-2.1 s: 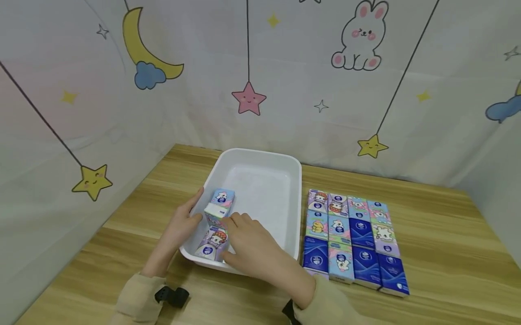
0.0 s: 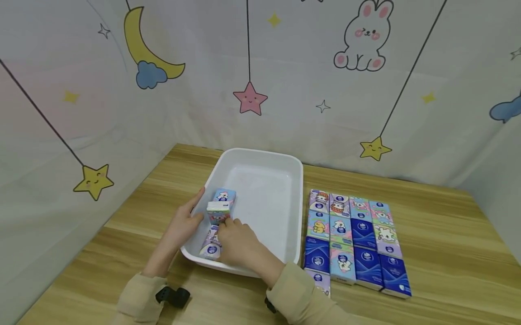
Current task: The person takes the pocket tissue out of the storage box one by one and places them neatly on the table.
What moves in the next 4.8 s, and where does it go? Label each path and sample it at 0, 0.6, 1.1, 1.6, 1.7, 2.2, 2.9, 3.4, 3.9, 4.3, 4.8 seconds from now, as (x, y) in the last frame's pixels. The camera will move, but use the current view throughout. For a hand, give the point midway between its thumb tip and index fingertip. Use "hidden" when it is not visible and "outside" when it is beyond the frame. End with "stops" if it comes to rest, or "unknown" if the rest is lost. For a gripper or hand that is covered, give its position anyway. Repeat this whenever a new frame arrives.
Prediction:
purple tissue pack with cartoon girl: (212, 244) (216, 242) (227, 239) (243, 237) (244, 238) (255, 241) (276, 251) (286, 258) (297, 269) (305, 270) (325, 277)
right hand: (217, 242) (221, 245) (230, 244) (244, 238) (247, 238) (255, 239) (273, 249) (283, 257) (293, 267) (301, 268) (318, 274)

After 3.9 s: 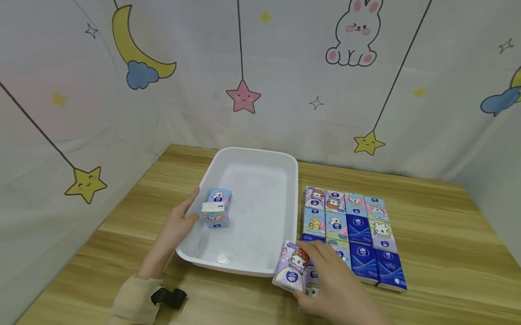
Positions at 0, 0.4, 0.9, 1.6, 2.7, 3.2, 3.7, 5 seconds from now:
purple tissue pack with cartoon girl: (293, 266) (300, 267) (320, 273) (343, 284) (344, 297) (344, 297) (340, 305) (340, 305)
right hand: (289, 265) (297, 266) (314, 271) (335, 281) (333, 292) (332, 293) (330, 292) (314, 252)

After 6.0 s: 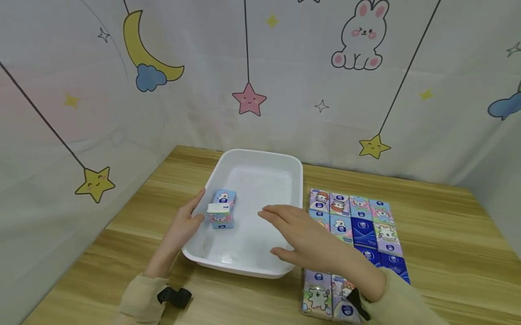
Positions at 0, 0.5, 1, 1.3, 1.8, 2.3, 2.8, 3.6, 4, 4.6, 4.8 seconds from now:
blue tissue pack with pink cartoon animal: (220, 215) (220, 215) (220, 215) (220, 215) (220, 215) (221, 213) (219, 216) (218, 225) (224, 227) (250, 225) (260, 226)
right hand: (261, 230) (236, 225) (227, 229) (221, 228) (219, 224) (221, 216) (219, 213) (215, 223) (222, 224) (245, 222) (253, 224)

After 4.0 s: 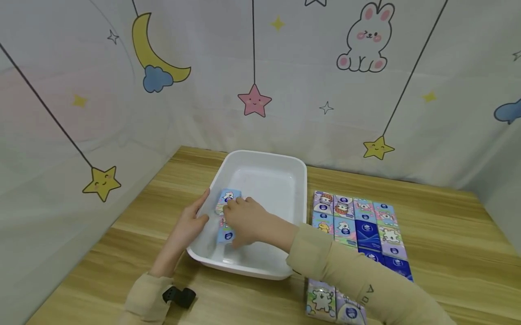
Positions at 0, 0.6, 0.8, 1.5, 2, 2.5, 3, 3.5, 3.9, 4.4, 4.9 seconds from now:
blue tissue pack with pink cartoon animal: (228, 227) (254, 226) (264, 227) (298, 240) (325, 255) (349, 269) (367, 285) (379, 297) (381, 303) stops
right hand: (226, 225) (249, 222) (258, 224) (292, 237) (318, 251) (337, 266) (355, 282) (368, 294) (368, 299) (370, 302) (365, 304)

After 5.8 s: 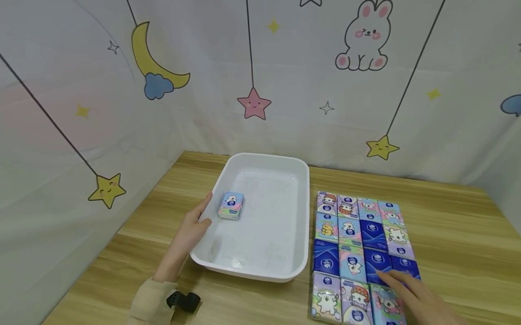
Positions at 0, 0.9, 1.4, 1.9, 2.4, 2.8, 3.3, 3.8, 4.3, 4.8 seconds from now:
right hand: (370, 298) (347, 245) (319, 222) (294, 204) (282, 196) (271, 192) (255, 188) (239, 188) (233, 198) (229, 201)

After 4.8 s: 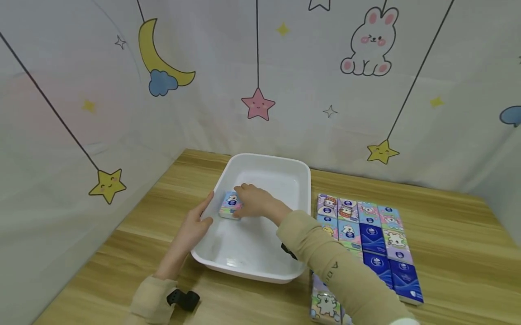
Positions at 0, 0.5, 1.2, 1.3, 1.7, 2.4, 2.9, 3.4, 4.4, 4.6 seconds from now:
pastel blue tissue pack with white cartoon animal: (232, 205) (231, 204) (231, 204) (230, 203) (232, 193) (241, 202) (271, 208) (304, 225) (367, 275) (379, 283)
right hand: (231, 200) (228, 203) (229, 203) (229, 201) (230, 195) (239, 201) (265, 208) (297, 222) (354, 268) (368, 274)

